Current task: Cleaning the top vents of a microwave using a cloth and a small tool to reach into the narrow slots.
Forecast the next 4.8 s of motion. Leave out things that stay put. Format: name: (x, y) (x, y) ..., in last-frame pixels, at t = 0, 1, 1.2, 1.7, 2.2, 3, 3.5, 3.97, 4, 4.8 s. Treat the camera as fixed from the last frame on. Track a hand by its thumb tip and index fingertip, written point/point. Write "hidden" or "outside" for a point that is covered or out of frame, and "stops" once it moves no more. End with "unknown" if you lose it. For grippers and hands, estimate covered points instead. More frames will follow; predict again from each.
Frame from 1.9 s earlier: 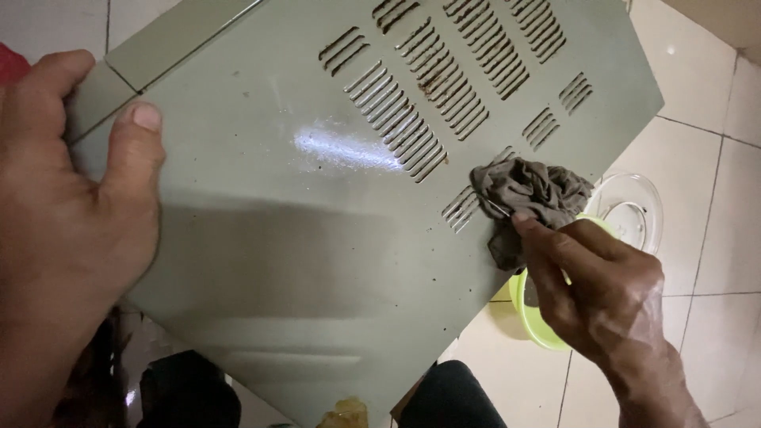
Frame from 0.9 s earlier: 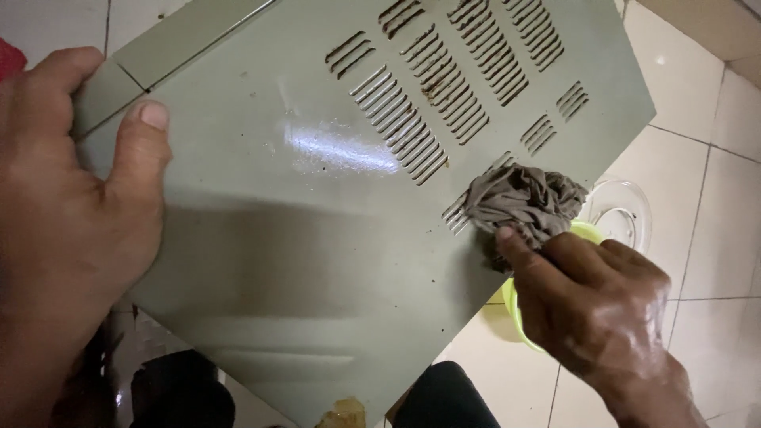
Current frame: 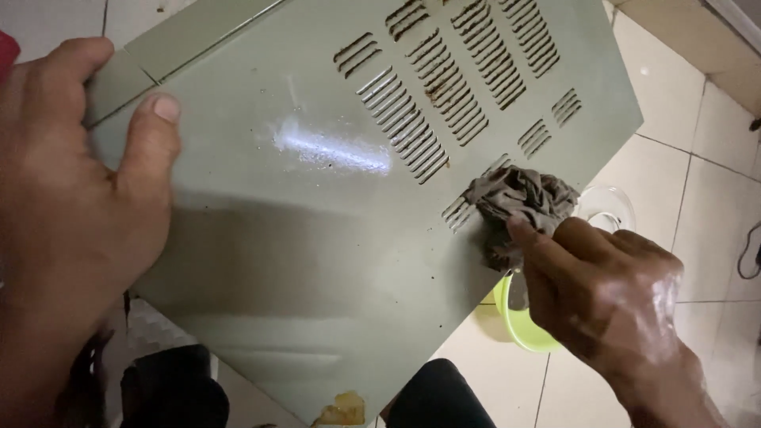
crumpled gray cloth: (520, 206) (525, 209) (526, 209) (525, 207) (525, 205) (519, 207) (525, 212) (521, 214) (524, 212) (524, 221)
thin metal tool: hidden hidden hidden hidden hidden hidden (481, 230) (474, 233) (474, 233) (472, 247)
right hand: (524, 236)/(510, 230) (548, 247)/(528, 248) (549, 236)/(530, 237) (526, 236)/(512, 238) (532, 230)/(511, 231) (525, 237)/(509, 233) (530, 249)/(498, 254) (528, 256)/(478, 243) (529, 253)/(489, 242) (517, 271)/(487, 261)

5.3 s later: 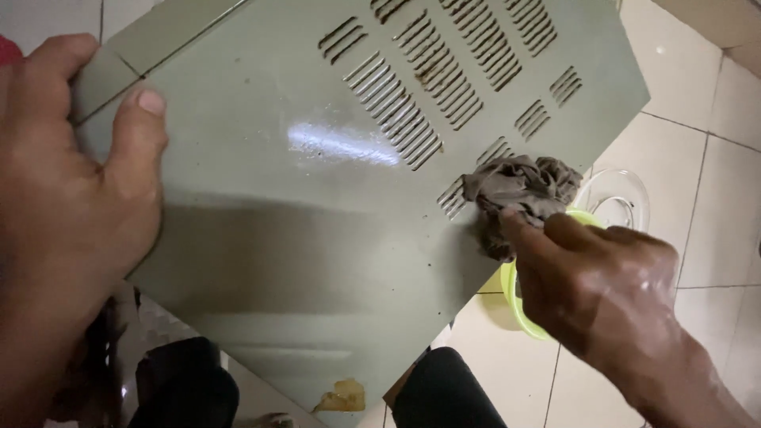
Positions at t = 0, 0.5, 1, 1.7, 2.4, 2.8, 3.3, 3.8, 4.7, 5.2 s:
thin metal tool: (473, 224) (478, 216) (469, 230) (498, 217) (529, 204) (484, 210) (484, 205) hidden hidden hidden
right hand: (528, 232)/(503, 223) (535, 245)/(495, 232) (517, 246)/(488, 242) (514, 269)/(498, 267) (551, 232)/(544, 250) (511, 236)/(501, 241) (515, 235)/(499, 228) (521, 227)/(497, 220) (541, 222)/(499, 212) (542, 216)/(503, 218)

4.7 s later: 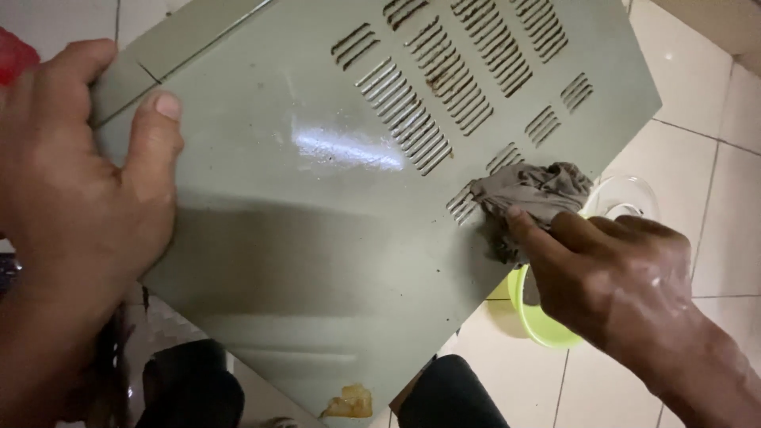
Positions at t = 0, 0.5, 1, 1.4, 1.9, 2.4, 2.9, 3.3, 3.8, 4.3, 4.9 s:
crumpled gray cloth: (530, 200) (533, 201) (527, 200) (534, 199) (539, 196) (538, 195) (531, 199) (534, 196) (538, 193) (563, 177) (558, 174)
thin metal tool: hidden hidden hidden hidden hidden hidden (468, 216) (487, 203) (494, 201) hidden hidden
right hand: (552, 227)/(509, 216) (553, 221)/(513, 223) (556, 231)/(521, 225) (532, 234)/(527, 236) (550, 220)/(533, 210) (522, 229)/(527, 253) (501, 248)/(489, 224) (506, 245)/(492, 230) (510, 229)/(513, 256) (545, 212)/(537, 204) (545, 206)/(533, 210)

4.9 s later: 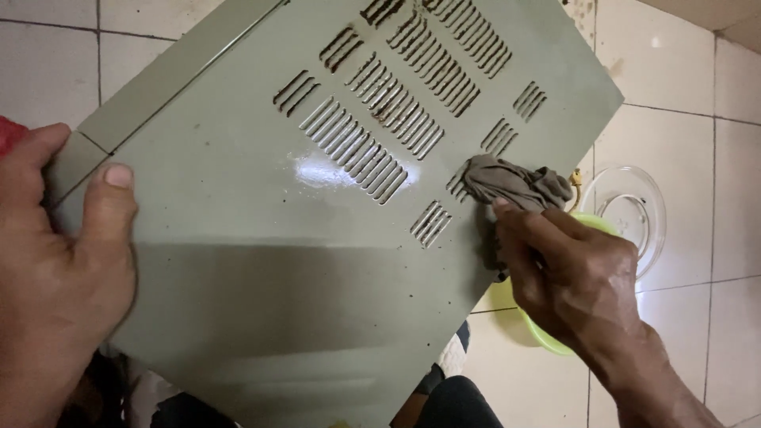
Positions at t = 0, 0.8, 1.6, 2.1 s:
crumpled gray cloth: (516, 187) (504, 186) (490, 193) (491, 189)
right hand: (509, 220)/(497, 225) (501, 222)/(483, 217) (527, 195)/(474, 183) (525, 204)/(488, 212)

